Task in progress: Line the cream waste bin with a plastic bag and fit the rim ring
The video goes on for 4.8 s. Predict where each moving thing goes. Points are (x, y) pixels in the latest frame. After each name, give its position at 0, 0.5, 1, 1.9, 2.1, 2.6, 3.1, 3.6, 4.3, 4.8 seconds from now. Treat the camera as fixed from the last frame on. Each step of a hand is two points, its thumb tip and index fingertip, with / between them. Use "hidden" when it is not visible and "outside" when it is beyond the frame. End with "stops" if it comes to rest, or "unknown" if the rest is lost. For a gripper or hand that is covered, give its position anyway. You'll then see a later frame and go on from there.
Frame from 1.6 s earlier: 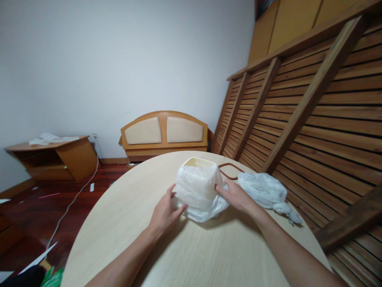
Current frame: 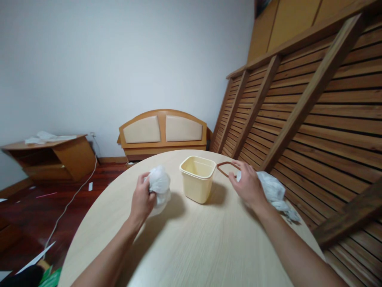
crumpled white plastic bag: (159, 188) (123, 186) (129, 200) stops
white plastic liner bag: (270, 190) (253, 188) (206, 238) (177, 241) (183, 224) (185, 223) (186, 221) (183, 217) (186, 229) (187, 221)
left hand: (152, 189)/(158, 179) (149, 181)/(132, 171) (161, 184)/(160, 175) (189, 219)/(191, 210) (191, 220)/(194, 212) (198, 222)/(192, 216) (192, 212)/(189, 214) (179, 194)/(176, 199) (193, 211)/(193, 212) (188, 203)/(185, 195)
right hand: (231, 173)/(231, 164) (244, 184)/(253, 187) (205, 237)/(207, 230) (199, 250)/(191, 237) (200, 231)/(199, 223) (203, 221)/(194, 211) (199, 212)/(206, 215) (201, 207)/(199, 199) (201, 205)/(198, 175) (232, 183)/(208, 179)

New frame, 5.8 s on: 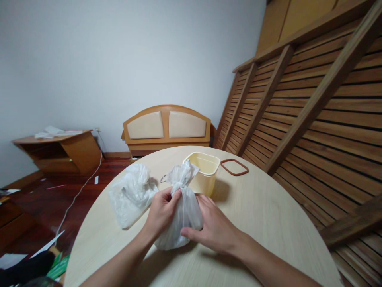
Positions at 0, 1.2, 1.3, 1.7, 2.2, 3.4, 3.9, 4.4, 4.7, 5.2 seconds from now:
white plastic liner bag: (181, 211) (193, 220) (192, 219) (180, 187) (166, 149) (195, 158) (173, 137) (197, 149) (207, 166) (195, 163)
cream waste bin: (204, 173) (204, 173) (204, 173) (204, 173) (198, 187) (198, 199) stops
left hand: (183, 188)/(182, 201) (189, 210)/(195, 205) (189, 206)/(193, 205) unknown
right hand: (181, 235)/(182, 198) (201, 202)/(195, 200) (201, 201)/(197, 193) (213, 180)/(209, 176) (204, 193)/(197, 191) (210, 187)/(206, 176) (207, 193)/(207, 183) (206, 194)/(217, 166) (209, 189)/(222, 158) (213, 166)/(212, 168)

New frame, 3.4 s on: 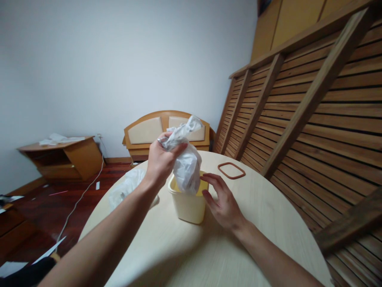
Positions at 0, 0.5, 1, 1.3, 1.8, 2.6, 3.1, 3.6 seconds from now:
white plastic liner bag: (187, 163) (166, 144) (188, 155) (199, 170) (189, 167) (191, 165) (189, 167) (192, 168)
left hand: (189, 144)/(180, 137) (169, 114)/(158, 108) (196, 134)/(190, 130) (207, 149)/(202, 146) (181, 160)/(173, 145) (191, 179)/(185, 159) (171, 158)/(174, 165) (190, 168)/(186, 160)
right hand: (203, 190)/(199, 179) (200, 195)/(200, 186) (199, 197)/(209, 170) (201, 192)/(214, 163) (206, 170)/(205, 172) (206, 150)/(210, 147) (197, 175)/(196, 155) (198, 165)/(195, 161)

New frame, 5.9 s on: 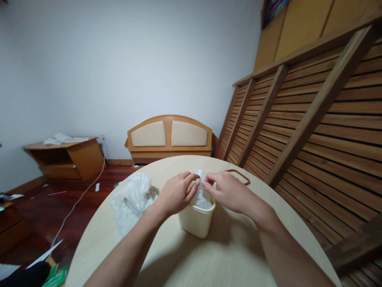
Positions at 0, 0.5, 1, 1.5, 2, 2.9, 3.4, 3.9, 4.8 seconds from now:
white plastic liner bag: (202, 193) (202, 194) (202, 191) (201, 175) (201, 185) (194, 197) (201, 205) (201, 206) (199, 230)
left hand: (198, 184)/(200, 182) (199, 187)/(200, 186) (200, 192)/(203, 177) (194, 169)/(191, 158) (192, 176)/(193, 156) (171, 165)/(163, 161) (177, 172)/(177, 176) (178, 175)/(175, 166) (196, 239)/(198, 206)
right hand: (199, 183)/(202, 191) (201, 182)/(206, 189) (203, 171)/(200, 165) (202, 190)/(195, 178) (208, 178)/(208, 170) (209, 268)/(233, 263) (221, 180)/(226, 192) (223, 177)/(220, 174) (205, 239)/(203, 189)

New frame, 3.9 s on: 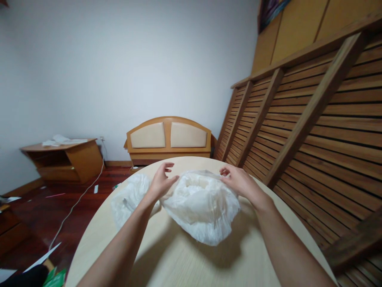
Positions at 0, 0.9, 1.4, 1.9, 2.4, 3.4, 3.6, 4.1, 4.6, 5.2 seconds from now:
white plastic liner bag: (201, 206) (198, 230) (198, 230) (198, 228) (200, 229) stops
brown rim ring: (234, 179) (234, 179) (234, 179) (234, 179) (234, 179) (234, 179) (233, 182) (218, 169) (198, 188) (200, 191)
left hand: (178, 176)/(174, 167) (195, 238)/(197, 206) (196, 219)/(186, 185) (194, 228)/(193, 198) (198, 221)/(194, 192) (185, 208)/(189, 197) (185, 208)/(189, 198) (174, 200)/(178, 184) stops
right hand: (222, 178)/(219, 175) (204, 238)/(202, 190) (198, 230)/(208, 185) (207, 242)/(200, 200) unknown

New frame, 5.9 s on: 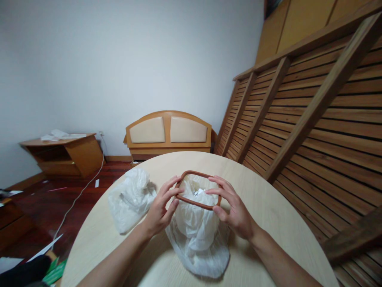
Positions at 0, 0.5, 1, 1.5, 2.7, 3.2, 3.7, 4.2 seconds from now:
white plastic liner bag: (199, 229) (200, 230) (188, 174) (160, 166) (156, 165) stops
cream waste bin: (198, 209) (199, 209) (182, 166) (156, 162) stops
brown rim ring: (199, 190) (202, 191) (180, 155) (151, 152) stops
left hand: (177, 200)/(185, 191) (179, 201)/(190, 197) (180, 163)/(181, 161) (161, 166)/(153, 152) (191, 199)/(192, 191) (191, 199)/(192, 190) (191, 199)/(192, 191) (188, 190)/(187, 185)
right hand: (210, 206)/(204, 194) (212, 211)/(206, 191) (221, 189)/(218, 177) (216, 198)/(213, 192) (203, 196)/(203, 187) stops

